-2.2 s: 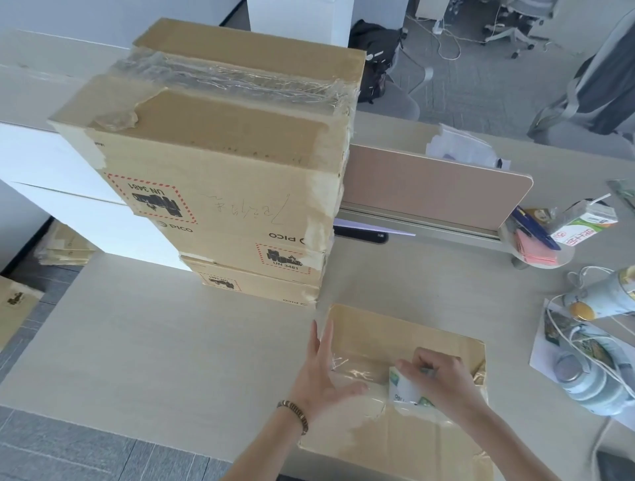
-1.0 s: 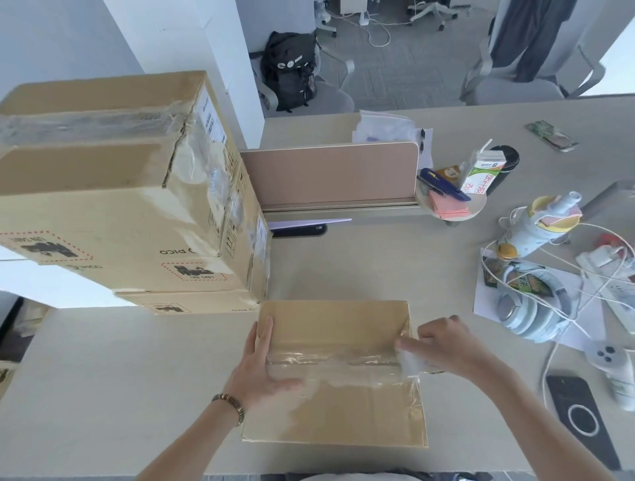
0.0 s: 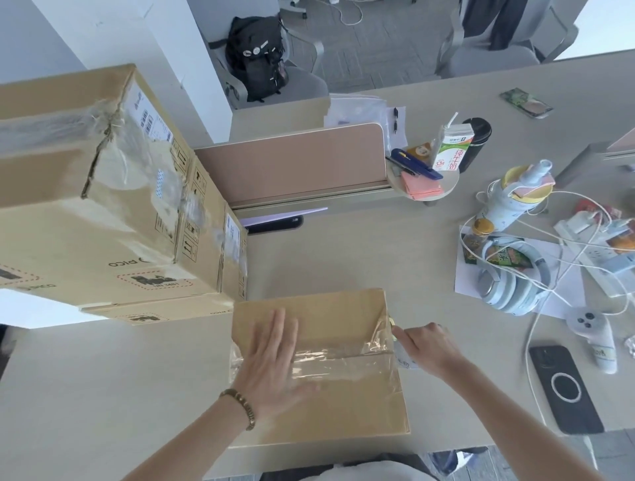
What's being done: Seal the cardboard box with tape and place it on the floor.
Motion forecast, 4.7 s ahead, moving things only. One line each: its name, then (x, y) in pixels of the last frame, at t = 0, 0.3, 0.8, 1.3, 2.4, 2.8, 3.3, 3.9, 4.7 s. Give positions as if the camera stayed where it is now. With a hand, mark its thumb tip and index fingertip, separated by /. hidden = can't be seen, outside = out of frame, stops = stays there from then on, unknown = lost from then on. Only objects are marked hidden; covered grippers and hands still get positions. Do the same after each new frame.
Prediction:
taped brown cardboard box: (316, 365) (316, 363) (240, 402) (240, 405) (244, 403) (246, 402) (247, 396) (276, 395) (276, 395)
roll of clear packing tape: (404, 353) (405, 351) (347, 385) (357, 387) (386, 379) (393, 378) (401, 376) (401, 373) (404, 377)
left hand: (320, 381)/(291, 322) (352, 358)/(345, 318) (277, 388)/(270, 351) (321, 389)/(319, 350) (319, 388)/(319, 351) (319, 389)/(319, 351) (318, 392)/(320, 355) (369, 377)/(375, 362) (384, 376)/(383, 371)
right hand: (394, 328)/(422, 351) (394, 323)/(425, 350) (348, 381)/(354, 387) (344, 376)/(368, 384) (381, 368)/(388, 373) (383, 375)/(403, 373) (396, 376)/(403, 368) (394, 378)/(397, 361) (397, 335)/(403, 327)

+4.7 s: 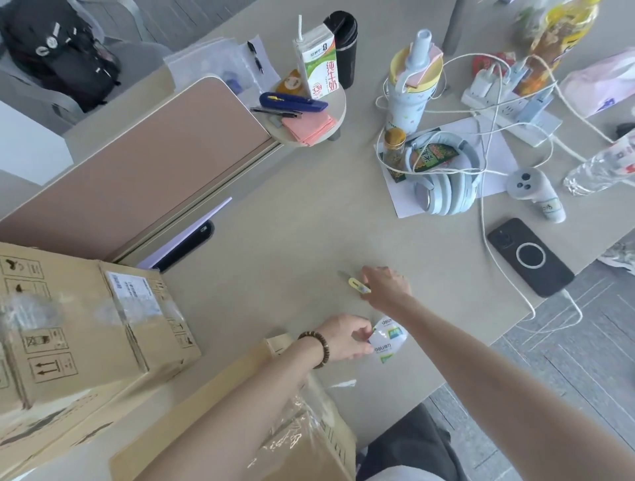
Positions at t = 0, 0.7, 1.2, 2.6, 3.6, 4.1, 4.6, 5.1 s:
roll of clear packing tape: (387, 338) (393, 333) (390, 328) (394, 332) (388, 313) (373, 313) (366, 302) (312, 252)
yellow utility knife: (358, 285) (403, 313) (378, 384) (349, 385) (361, 358) (370, 360) stops
left hand: (368, 348)/(364, 345) (373, 344)/(378, 339) (373, 342)/(375, 338) (371, 343)/(374, 340) (363, 320)/(368, 318) (359, 327)/(362, 297) (330, 301)/(328, 298) (259, 223)/(254, 223)
right hand: (364, 293)/(366, 282) (412, 337)/(405, 329) (390, 397)/(383, 401) (361, 394)/(352, 380) (372, 361)/(375, 359) (389, 332)/(374, 301) (357, 320)/(370, 300) (285, 281)/(309, 253)

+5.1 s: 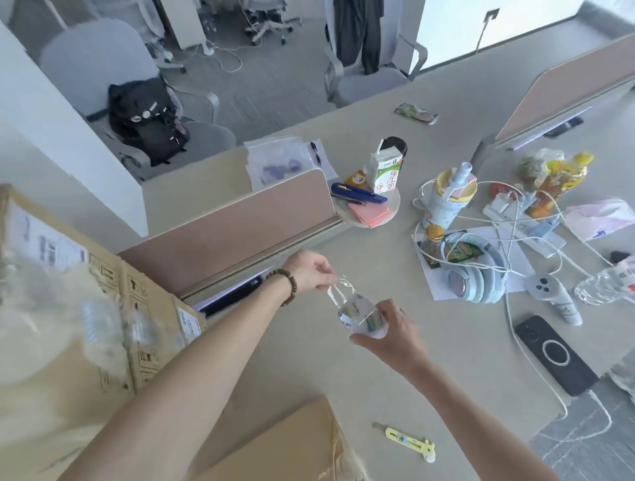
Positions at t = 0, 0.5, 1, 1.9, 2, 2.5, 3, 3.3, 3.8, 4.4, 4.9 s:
taped brown cardboard box: (288, 451) (288, 451) (288, 451) (288, 451) (288, 451) (288, 451) outside outside outside outside outside
roll of clear packing tape: (362, 316) (308, 250) (293, 230) (293, 229) (293, 229) (292, 223) stops
left hand: (334, 282)/(330, 281) (288, 200)/(283, 198) (278, 179)/(270, 178) (269, 170)/(257, 170) (265, 168)/(254, 167) (285, 293)/(278, 289) (329, 449)/(301, 416) (335, 475)/(305, 434) (332, 476)/(303, 436) outside/(255, 480) outside
right hand: (351, 337)/(374, 315) (309, 249)/(326, 262) (297, 222)/(309, 238) (307, 214)/(306, 213) (315, 215)/(313, 213) (340, 293)/(336, 291) (352, 431)/(348, 436) (367, 452)/(361, 453) (355, 473)/(350, 438) (354, 472)/outside outside

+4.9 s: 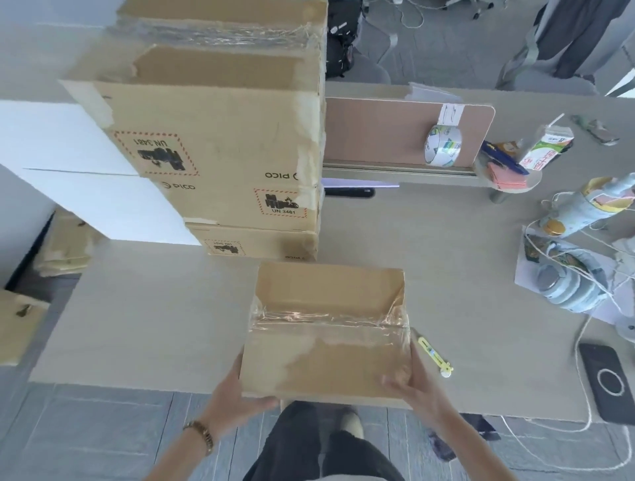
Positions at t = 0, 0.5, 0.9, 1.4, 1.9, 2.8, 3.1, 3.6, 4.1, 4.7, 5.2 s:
taped brown cardboard box: (328, 332) (340, 343) (334, 343) (229, 360) outside outside outside outside outside outside outside
left hand: (281, 406)/(260, 347) (297, 418)/(266, 364) (298, 421)/(272, 369) (216, 452)/(183, 415) outside outside outside outside outside outside outside
right hand: (373, 380)/(396, 329) (390, 409)/(402, 340) (388, 399)/(401, 333) (298, 390)/(309, 310) (92, 391)/(87, 333) outside outside outside outside outside outside

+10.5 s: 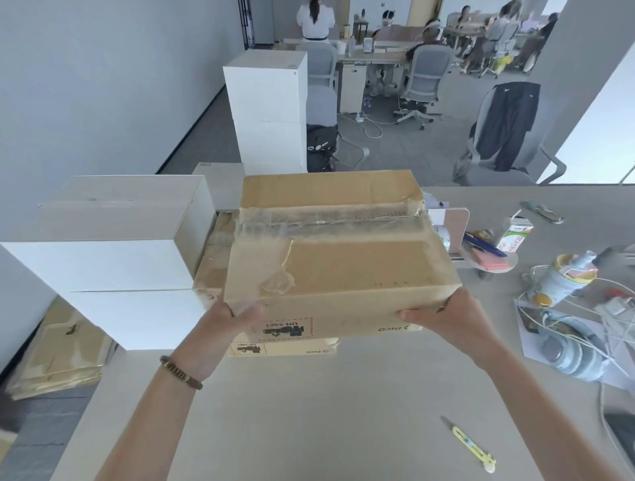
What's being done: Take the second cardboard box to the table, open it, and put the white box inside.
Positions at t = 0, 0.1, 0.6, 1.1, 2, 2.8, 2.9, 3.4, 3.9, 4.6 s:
brown PICO cardboard box with old tape: (337, 258) (356, 274) (480, 353) (459, 428) (379, 432) (380, 441) (383, 444) (378, 452) (380, 465) (380, 451)
left hand: (270, 304)/(275, 287) (259, 303)/(281, 288) (429, 444)/(388, 387) outside/(368, 448) outside/(325, 455) (304, 461)/(313, 465) outside outside/(327, 459) (332, 469)/(318, 422) (328, 434)/(309, 398)
right hand: (399, 315)/(418, 301) (418, 334)/(441, 319) (559, 456)/(558, 410) outside/(519, 453) outside/(434, 452) (487, 457)/(453, 446) (472, 471)/(450, 480) outside/(437, 447) (420, 476)/(426, 422) (427, 432)/(429, 397)

